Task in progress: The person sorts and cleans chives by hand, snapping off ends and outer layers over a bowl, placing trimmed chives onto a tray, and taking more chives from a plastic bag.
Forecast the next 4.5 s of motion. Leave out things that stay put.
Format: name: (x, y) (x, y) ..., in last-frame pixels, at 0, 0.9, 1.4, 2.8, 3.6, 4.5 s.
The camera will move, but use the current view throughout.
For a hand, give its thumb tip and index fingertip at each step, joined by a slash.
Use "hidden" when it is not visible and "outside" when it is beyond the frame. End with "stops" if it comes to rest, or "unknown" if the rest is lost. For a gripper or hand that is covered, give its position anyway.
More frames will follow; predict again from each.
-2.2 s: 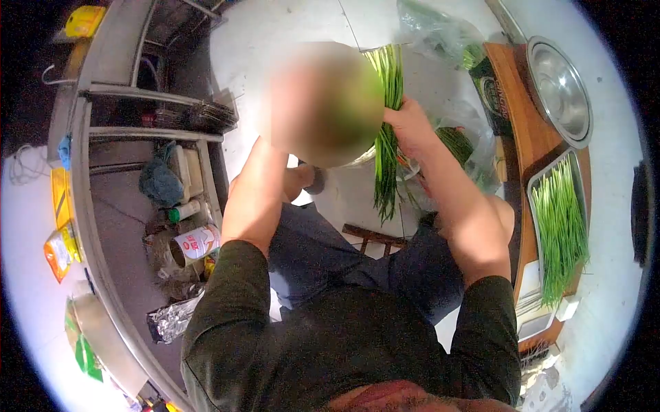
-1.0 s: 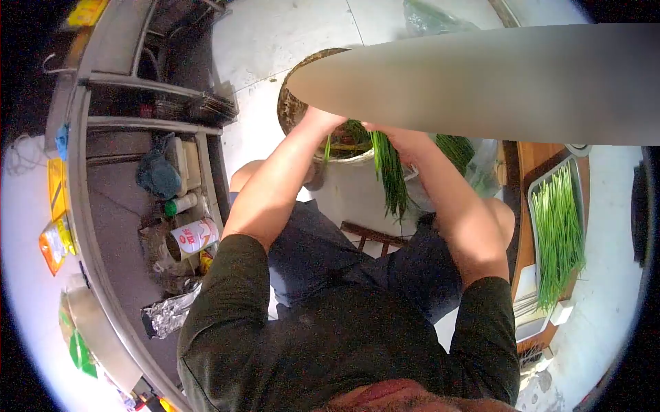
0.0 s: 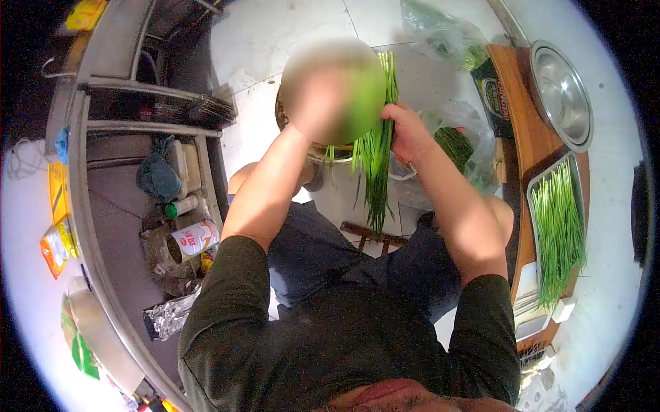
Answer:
large bunch of green chives: (378, 134) (383, 141) (386, 131) (452, 143) (398, 154) (403, 136)
small bunch of chive stalks: (330, 152) (329, 150) (328, 149) (365, 152) (360, 174) (338, 138)
left hand: (352, 78)/(346, 79) (372, 111)/(370, 104) (348, 76)/(349, 83) (324, 98)/(327, 77) (347, 114)/(350, 91) (358, 116)/(360, 116)
right hand: (377, 110)/(367, 104) (387, 95)/(375, 97) (391, 101)/(373, 104) (463, 114)/(461, 112) (377, 134)/(382, 130) (384, 115)/(388, 110)

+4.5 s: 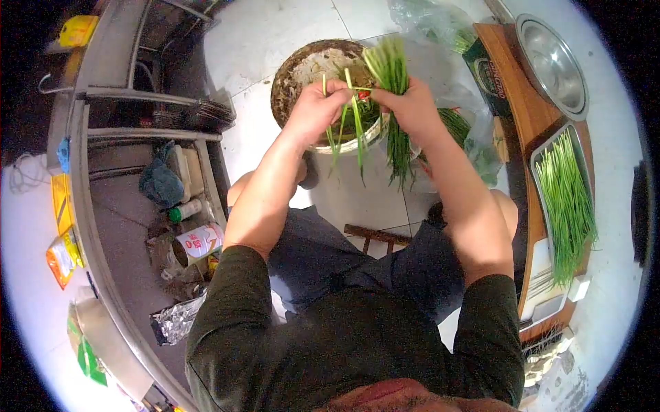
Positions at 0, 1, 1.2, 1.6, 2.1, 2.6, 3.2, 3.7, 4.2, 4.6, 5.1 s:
large bunch of green chives: (396, 111) (379, 117) (377, 119) (376, 121) (378, 124) (375, 124) (380, 125) stops
small bunch of chive stalks: (332, 118) (329, 120) (327, 119) (326, 120) (312, 116) (320, 118) hidden hidden hidden hidden hidden
left hand: (349, 95)/(352, 96) (345, 90)/(348, 91) (346, 87)/(348, 90) (341, 88)/(344, 95) (325, 81)/(325, 87) (330, 76)/(331, 84) (332, 78)/(332, 87) (341, 85)/(341, 93) (343, 90)/(343, 94) (341, 98)/(341, 98) (346, 104)/(345, 103)
right hand: (374, 92)/(379, 87) (355, 108)/(362, 99) (355, 110)/(361, 100) (356, 113)/(360, 103) (358, 111)/(360, 107) (356, 112)/(357, 105) (362, 106)/(362, 105) (361, 103)/(361, 98) stops

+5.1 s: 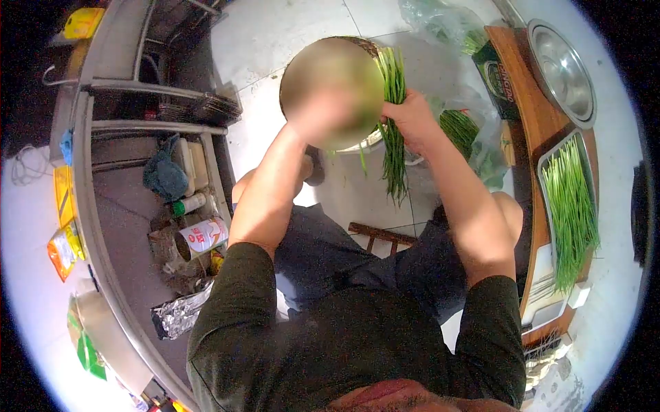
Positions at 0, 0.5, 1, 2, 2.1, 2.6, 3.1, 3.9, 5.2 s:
small bunch of chive stalks: hidden (320, 112) hidden hidden hidden hidden hidden (349, 143) (346, 120)
left hand: (357, 103)/(356, 101) (340, 79)/(341, 82) (349, 97)/(352, 79) (341, 90)/(344, 73) (348, 89)/(344, 63) (357, 90)/(358, 74) (350, 89)/(352, 74) (341, 84)/(343, 70) (355, 76)/(355, 87)

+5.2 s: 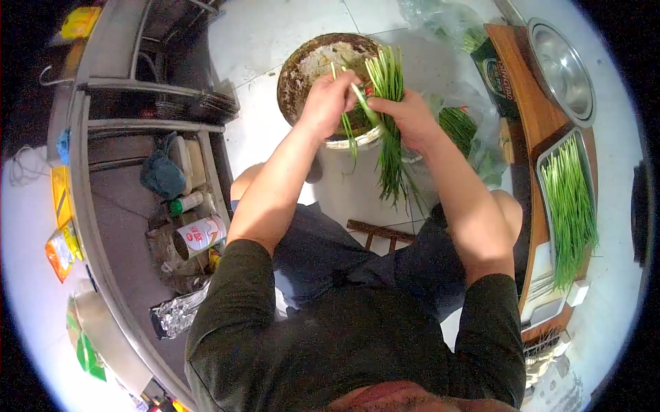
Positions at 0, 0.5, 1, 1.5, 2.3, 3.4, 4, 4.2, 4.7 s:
large bunch of green chives: (390, 122) (388, 124) (399, 116) (389, 120) (404, 119) (390, 125) stops
small bunch of chive stalks: (344, 117) (344, 123) (336, 115) (344, 122) (325, 114) (351, 123) (345, 119) (340, 120) (329, 117)
left hand: (354, 73)/(353, 84) (359, 80)/(357, 86) (345, 68)/(343, 81) (358, 76)/(359, 85) (330, 65)/(330, 73) (366, 82)/(367, 87) (362, 78)/(362, 83) (360, 79)/(360, 86) (325, 61)/(327, 68)
right hand: (370, 99)/(371, 96) (370, 106)/(370, 101) (386, 97)/(386, 92) (369, 103)/(370, 95) (384, 95)/(388, 96) (374, 106)/(375, 101) stops

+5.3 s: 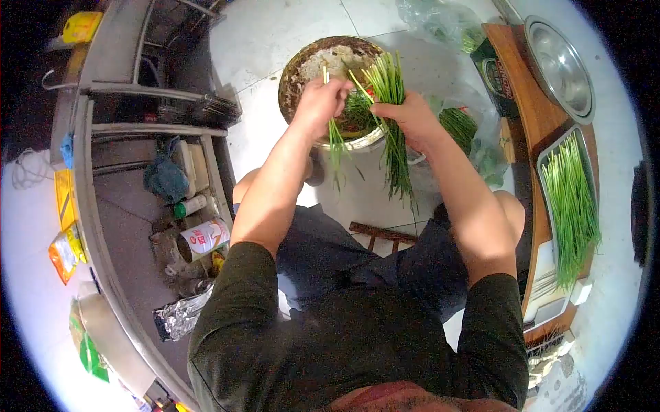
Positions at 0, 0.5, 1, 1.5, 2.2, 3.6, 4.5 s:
small bunch of chive stalks: (333, 124) (343, 126) (335, 118) (343, 125) (347, 130) (341, 123) (345, 124)
left hand: (346, 79)/(349, 85) (363, 89)/(362, 93) (333, 68)/(336, 79) (361, 84)/(359, 91) (364, 87)/(366, 98) (356, 81)/(355, 91) (374, 93)/(374, 96)

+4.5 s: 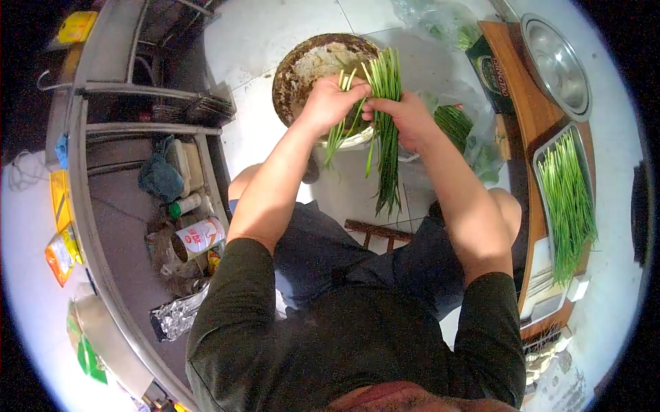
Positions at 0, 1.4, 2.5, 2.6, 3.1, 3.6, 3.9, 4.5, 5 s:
small bunch of chive stalks: (338, 122) (336, 119) (323, 112) (320, 114) (338, 118) (333, 125) (335, 123) (340, 120) (332, 112)
left hand: (367, 89)/(368, 92) (353, 81)/(353, 86) (319, 62)/(322, 67) (318, 62)/(322, 68) (344, 72)/(355, 77) (347, 86)/(350, 86) (356, 93)/(362, 94) (345, 73)/(345, 84) (319, 62)/(323, 73)

